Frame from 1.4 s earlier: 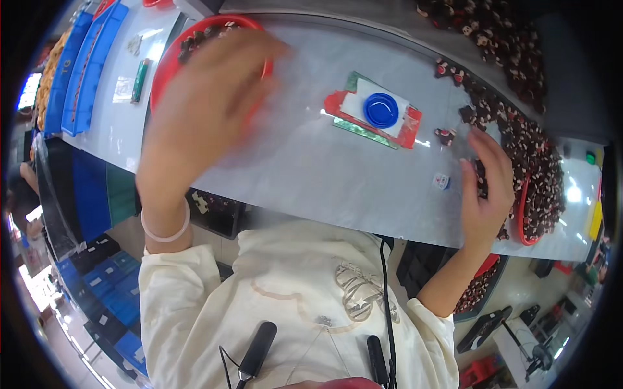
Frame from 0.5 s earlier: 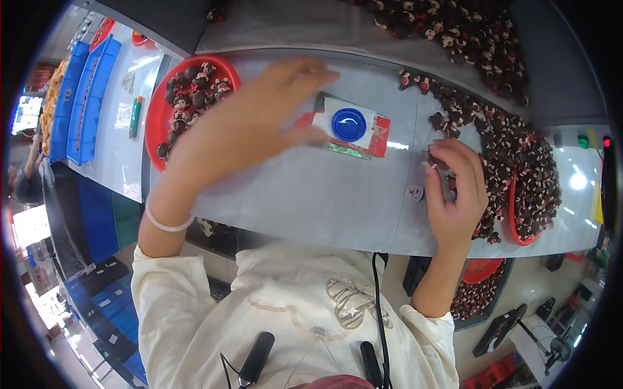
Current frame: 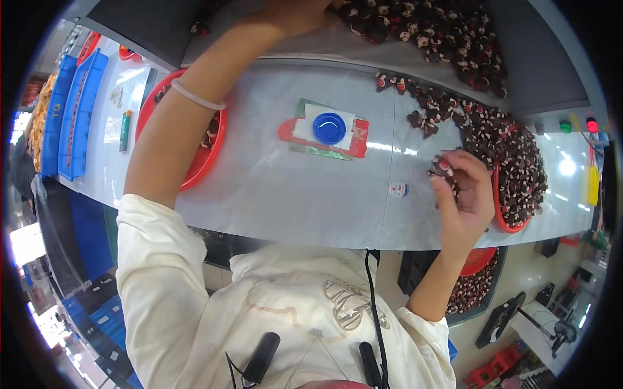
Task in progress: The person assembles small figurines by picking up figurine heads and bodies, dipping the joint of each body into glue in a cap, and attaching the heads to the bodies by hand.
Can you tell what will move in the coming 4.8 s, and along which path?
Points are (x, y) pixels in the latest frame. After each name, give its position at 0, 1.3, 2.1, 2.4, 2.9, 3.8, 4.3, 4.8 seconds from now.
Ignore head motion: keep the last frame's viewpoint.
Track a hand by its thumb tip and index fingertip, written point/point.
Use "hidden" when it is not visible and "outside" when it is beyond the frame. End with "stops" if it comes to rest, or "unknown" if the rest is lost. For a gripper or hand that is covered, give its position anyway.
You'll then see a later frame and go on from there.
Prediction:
figurine head with red bow: hidden (316, 210) (316, 209) (305, 196) (279, 186) (277, 194) (276, 189) (273, 183)
brown figurine body with red bib: (443, 171) (330, 127) (322, 129) (337, 125) (337, 164) (306, 194) (305, 187) (294, 189)
left hand: (334, 15)/(334, 3) (320, 230)/(331, 199) (319, 230)/(331, 199) (311, 219)/(317, 180) (290, 197)/(305, 164) (297, 211)/(297, 169) (288, 198)/(301, 165) (306, 211)/(295, 160)
right hand: (438, 177)/(453, 159) (350, 132)/(335, 119) (345, 135)/(328, 121) (357, 134)/(343, 111) (342, 186)/(352, 135) (317, 197)/(320, 187) (309, 208)/(317, 174) (316, 213)/(316, 178)

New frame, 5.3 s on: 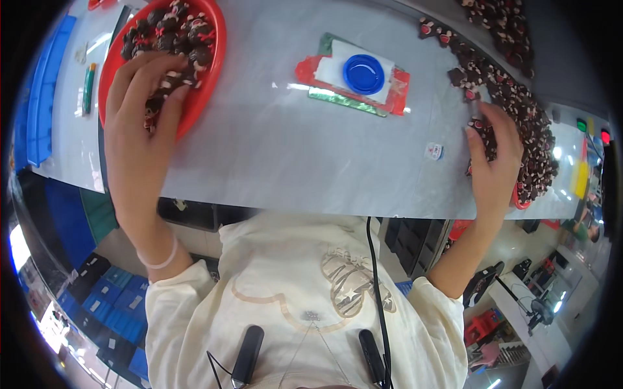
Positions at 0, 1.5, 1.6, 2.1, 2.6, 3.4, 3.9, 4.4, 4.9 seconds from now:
figurine head with red bow: (162, 82) (139, 92) stops
brown figurine body with red bib: (179, 80) (157, 93) stops
figurine head with red bow: hidden (305, 174) (320, 169) (331, 176) (329, 173) (325, 161) (307, 145) (308, 151) (306, 156)
brown figurine body with red bib: (478, 125) (452, 113) (431, 92) (385, 69) (372, 64) (395, 51) (402, 123) (355, 158) (346, 158)
left hand: (169, 91)/(171, 59) (316, 191)/(321, 150) (338, 194)/(339, 156) (344, 208)/(355, 163) (339, 206)/(356, 161) (334, 195)/(344, 141) (315, 160)/(328, 116) (316, 170)/(326, 117) (330, 194)/(320, 131)
right hand: (480, 128)/(487, 103) (449, 130)/(457, 89) (438, 114)/(436, 69) (396, 78)/(387, 48) (384, 72)/(370, 51) (399, 67)/(393, 39) (400, 150)/(407, 80) (343, 185)/(363, 149) (339, 171)/(358, 152)

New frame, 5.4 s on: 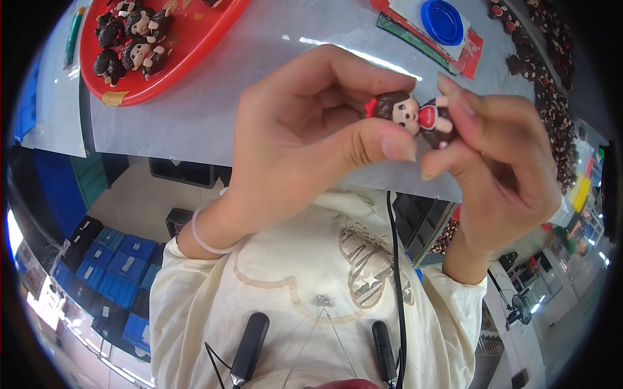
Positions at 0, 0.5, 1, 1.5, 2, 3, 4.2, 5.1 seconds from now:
figurine head with red bow: (395, 112) (409, 119) (389, 99) (168, 0) outside stops
brown figurine body with red bib: (435, 121) (437, 109) (405, 131) (196, 8) outside stops
figurine head with red bow: hidden hidden hidden hidden hidden (410, 111) (427, 148) (424, 150)
brown figurine body with red bib: hidden hidden hidden (514, 70) (521, 81) (532, 121) (490, 39) (445, 17)
left hand: (419, 158)/(394, 73) (423, 157)/(396, 68) (396, 167)/(390, 74) (190, 23)/outside unknown
right hand: (417, 153)/(455, 107) (410, 129)/(453, 80) (409, 154)/(429, 143) (521, 97)/(529, 74) (515, 97)/(528, 101) (536, 136)/(538, 110) (498, 56)/(502, 23) (452, 30)/(453, 5)

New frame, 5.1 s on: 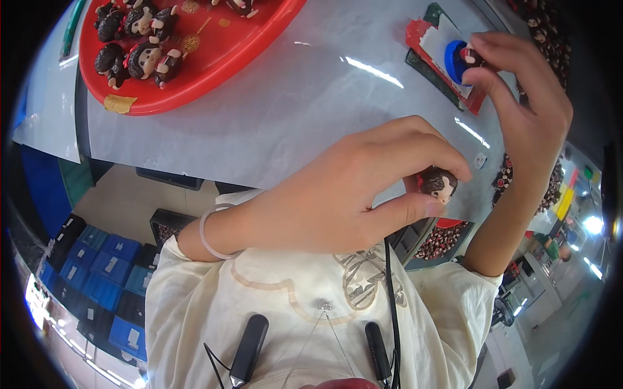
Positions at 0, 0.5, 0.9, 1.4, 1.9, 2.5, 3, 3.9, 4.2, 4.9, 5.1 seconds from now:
figurine head with red bow: (438, 185) (439, 181) (444, 171) (449, 168) (445, 178) (437, 167) (448, 162) (462, 160) (461, 158) (465, 165) (464, 164)
brown figurine body with red bib: (470, 58) (473, 61) (508, 89) (499, 186) (472, 194) (463, 179) (467, 177) (439, 180) (438, 179) (442, 172) (438, 167)
left hand: (428, 206)/(459, 174) (428, 202)/(453, 164) (443, 206)/(456, 146) (455, 196)/(455, 126) (448, 209)/(451, 135) (444, 208)/(448, 132) (459, 185)/(448, 119) (428, 228)/(465, 118) (442, 219)/(461, 103) (435, 186)/(436, 138) (433, 180)/(434, 135)
right hand: (474, 71)/(482, 49) (481, 77)/(487, 53) (506, 105)/(525, 76) (494, 223)/(519, 164) (458, 194)/(494, 190) (448, 192)/(483, 173) (448, 194)/(487, 169) (444, 176)/(488, 172) (431, 182)/(490, 138) (444, 182)/(489, 156) (444, 180)/(487, 155)

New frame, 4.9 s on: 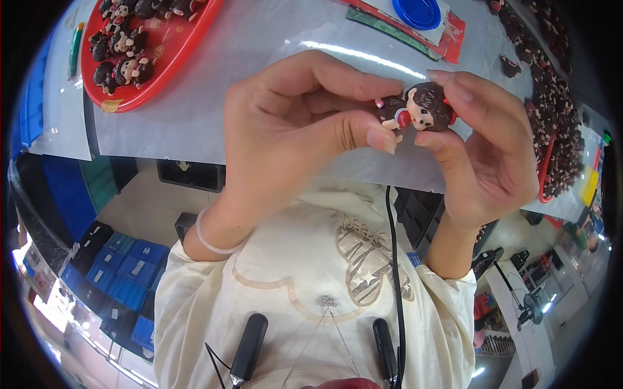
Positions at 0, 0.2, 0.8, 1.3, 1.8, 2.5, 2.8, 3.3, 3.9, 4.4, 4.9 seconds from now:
figurine head with red bow: (429, 107) (425, 104) (431, 99) (430, 102) (432, 99) (429, 93) (430, 93) (438, 93) (438, 97) (444, 98) (445, 92)
brown figurine body with red bib: (395, 117) (389, 112) (393, 95) (395, 98) (395, 111) (393, 100) (395, 100) (414, 115) (422, 123) (422, 119) (419, 112)
left hand: (389, 134)/(379, 80) (386, 128)/(378, 79) (387, 111)/(377, 53) (394, 117)/(380, 61) (399, 116)/(387, 67) (388, 120)/(376, 60) (386, 114)/(375, 59) (402, 126)/(384, 70) (398, 128)/(377, 63) (392, 117)/(386, 54) (383, 108)/(382, 57)
right hand: (413, 135)/(453, 87) (412, 132)/(449, 85) (415, 129)/(460, 84) (422, 132)/(459, 92) (436, 118)/(469, 74) (433, 112)/(466, 74) (433, 109)/(469, 71) (442, 123)/(479, 49) (408, 135)/(461, 65) (406, 123)/(459, 72) (404, 118)/(459, 63)

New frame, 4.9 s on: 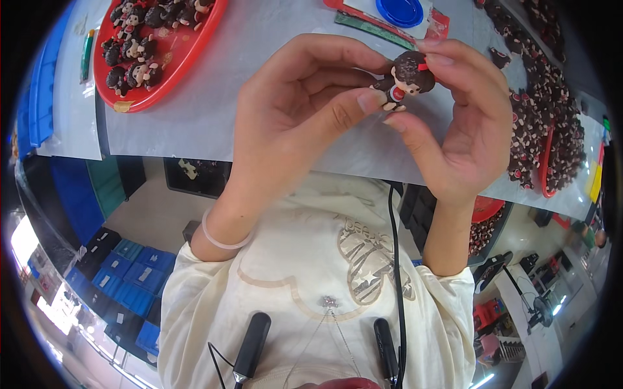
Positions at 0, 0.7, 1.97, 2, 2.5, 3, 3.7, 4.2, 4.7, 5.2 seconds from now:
figurine head with red bow: (413, 73) (426, 88) (416, 94) (410, 96) (147, 19) hidden hidden hidden hidden hidden
brown figurine body with red bib: (390, 93) (403, 110) (396, 115) (389, 115) (144, 45) hidden hidden hidden hidden hidden
left hand: (369, 102)/(366, 54) (378, 103)/(377, 68) (393, 118)/(381, 43) (397, 122)/(385, 43) (195, 42)/outside outside unknown
right hand: (393, 112)/(437, 52) (422, 110)/(440, 58) (420, 120)/(432, 73) (420, 121)/(432, 76) (411, 110)/(421, 83) (414, 102)/(417, 85) (415, 92)/(411, 80) (416, 72)/(409, 56) (422, 81)/(417, 66) (417, 80)/(413, 70)

